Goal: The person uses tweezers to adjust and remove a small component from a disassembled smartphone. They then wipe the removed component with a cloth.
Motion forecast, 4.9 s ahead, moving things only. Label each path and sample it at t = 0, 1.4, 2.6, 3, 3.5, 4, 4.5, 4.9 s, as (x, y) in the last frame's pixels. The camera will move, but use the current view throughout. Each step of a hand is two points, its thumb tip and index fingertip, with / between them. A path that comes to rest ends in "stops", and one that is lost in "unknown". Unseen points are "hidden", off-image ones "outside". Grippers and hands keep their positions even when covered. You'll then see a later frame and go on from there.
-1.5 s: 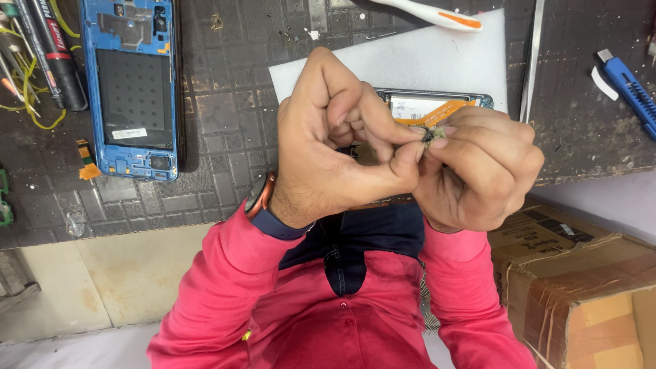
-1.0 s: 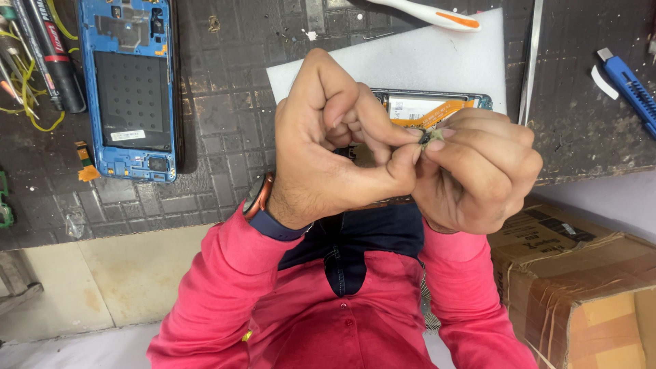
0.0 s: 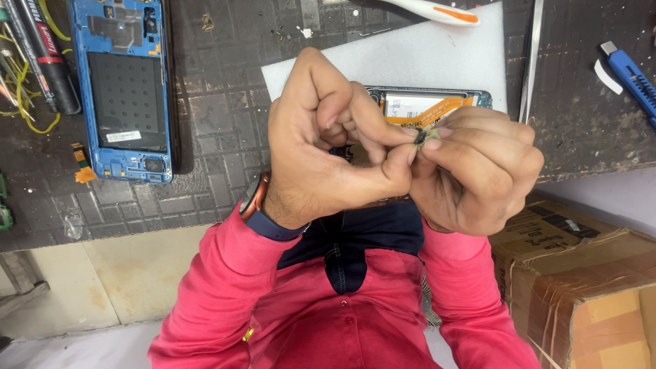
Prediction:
small black phone component: (420, 136) hidden (412, 114) (424, 133) (407, 128) (381, 118) (448, 114) (441, 128)
green cloth: (432, 135) (451, 154) (609, 17) stops
left hand: (410, 147)/(337, 120) (405, 146)/(334, 112) (383, 114)/(320, 92) (397, 125)/(332, 99) (306, 57)/(281, 66) (278, 47)/(262, 56) (407, 123)/(396, 95) (439, 153)/(449, 102)
right hand: (406, 129)/(440, 138) (453, 157)/(487, 162) (548, 72)/(568, 60) (413, 137)/(440, 115) (395, 130)/(426, 115) (389, 121)/(398, 104) (472, 111)/(455, 118) (480, 124)/(443, 130)

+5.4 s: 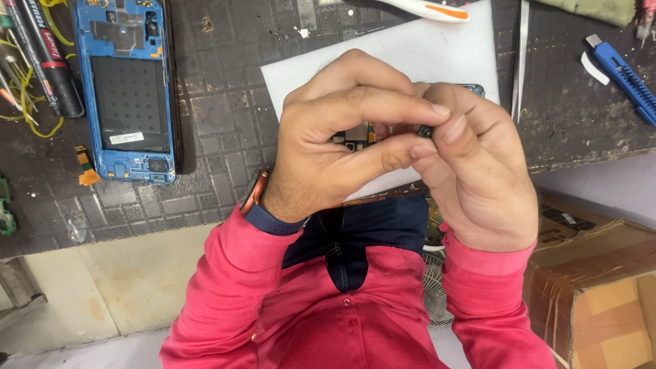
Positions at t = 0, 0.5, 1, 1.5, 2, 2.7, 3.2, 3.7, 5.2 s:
small black phone component: (424, 131) (399, 84) (412, 84) hidden hidden hidden hidden hidden (415, 128)
green cloth: (592, 9) (592, 9) (594, 24) (405, 119) (413, 133) (439, 140) (440, 139) (433, 158) (502, 139)
left hand: (428, 155)/(433, 109) (400, 103)/(408, 80) (398, 96)/(416, 70) (397, 119)/(431, 89) (414, 129)/(418, 104) (412, 142)/(419, 123) (415, 147)/(410, 134) (417, 149)/(410, 131) (399, 134)/(395, 119)
right hand: (457, 116)/(424, 141) (584, 18)/(614, 6) (602, 41)/(617, 30) (418, 104)/(449, 98) (426, 130)/(458, 115) (427, 138)/(462, 112) (426, 148)/(457, 115) (429, 136)/(453, 123) (511, 107)/(513, 93)

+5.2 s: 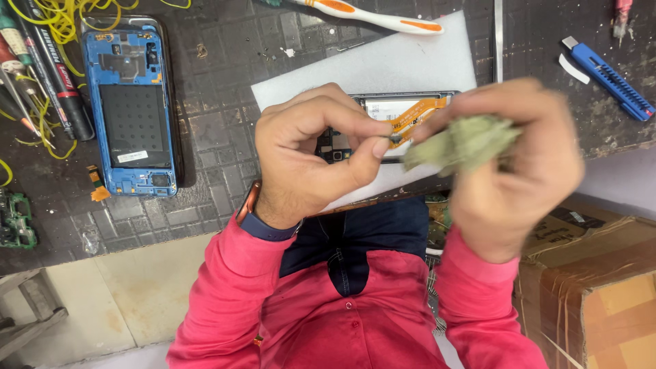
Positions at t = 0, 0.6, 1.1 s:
small black phone component: (395, 137) (391, 126) (449, 114)
green cloth: (466, 144) (535, 38) (535, 38)
left hand: (381, 143)/(376, 130) (377, 136)/(371, 130) (296, 114)/(333, 129)
right hand: (479, 115)/(477, 103) (402, 140)/(429, 110) (438, 117)/(465, 108)

